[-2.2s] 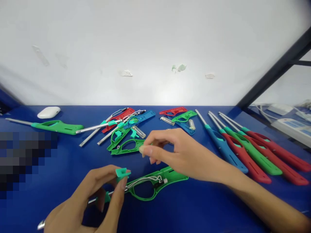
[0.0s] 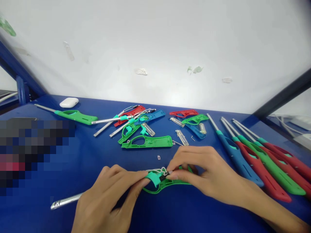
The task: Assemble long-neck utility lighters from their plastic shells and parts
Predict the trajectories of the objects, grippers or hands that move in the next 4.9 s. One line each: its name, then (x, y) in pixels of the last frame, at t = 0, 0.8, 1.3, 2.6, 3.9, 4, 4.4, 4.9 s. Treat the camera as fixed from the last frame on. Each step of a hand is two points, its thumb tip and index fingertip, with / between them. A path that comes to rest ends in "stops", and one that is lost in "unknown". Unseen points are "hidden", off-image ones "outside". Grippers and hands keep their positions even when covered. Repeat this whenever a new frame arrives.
open green lighter shell with metal neck: (157, 183) (158, 181) (156, 182) (154, 180) (155, 181) (155, 181) (154, 181) (151, 179)
left hand: (143, 176)/(148, 177) (139, 178)/(153, 175) (145, 175)/(156, 175) (152, 185)/(157, 177) (151, 181)/(158, 178) (151, 180)/(158, 178) (155, 183)/(156, 173) (125, 175)/(129, 167)
right hand: (168, 175)/(169, 178) (166, 176)/(171, 180) (170, 187)/(179, 192) (167, 184)/(175, 182) (171, 191)/(175, 179) (172, 191)/(177, 181) (172, 193)/(183, 183) (168, 192)/(165, 176)

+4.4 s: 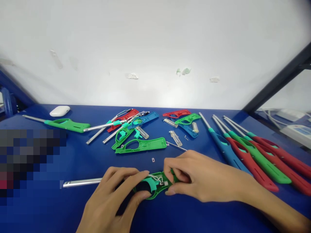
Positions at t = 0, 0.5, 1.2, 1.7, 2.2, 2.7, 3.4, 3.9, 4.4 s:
left hand: (148, 187)/(150, 176) (119, 181)/(123, 173) (119, 185)/(123, 179) (117, 183)/(127, 179) (118, 182)/(126, 179) (115, 182)/(128, 178) (136, 180)/(153, 174) (146, 171)/(149, 181) (142, 170)/(151, 183)
right hand: (166, 195)/(177, 184) (162, 194)/(160, 178) (162, 192)/(162, 180) (161, 195)/(154, 176) (162, 195)/(154, 180) (164, 196)/(153, 182) (164, 202)/(150, 168) (160, 195)/(168, 182) (160, 195)/(167, 183)

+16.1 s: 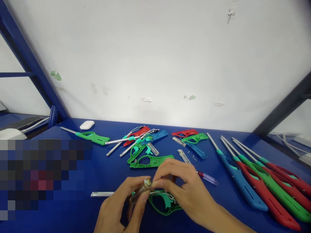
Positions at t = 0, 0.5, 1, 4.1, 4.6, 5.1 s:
right hand: (153, 177)/(153, 186) (170, 181)/(156, 183) (168, 178)/(157, 182) (173, 188)/(157, 192) (176, 192)/(159, 199) (166, 189)/(156, 188)

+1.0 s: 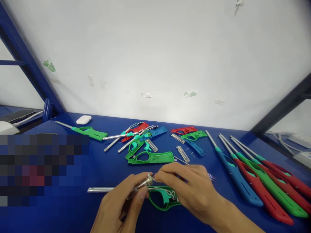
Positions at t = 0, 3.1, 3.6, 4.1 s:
right hand: (167, 174)/(156, 178) (172, 185)/(156, 188) (175, 188)/(158, 196) (165, 186)/(155, 184)

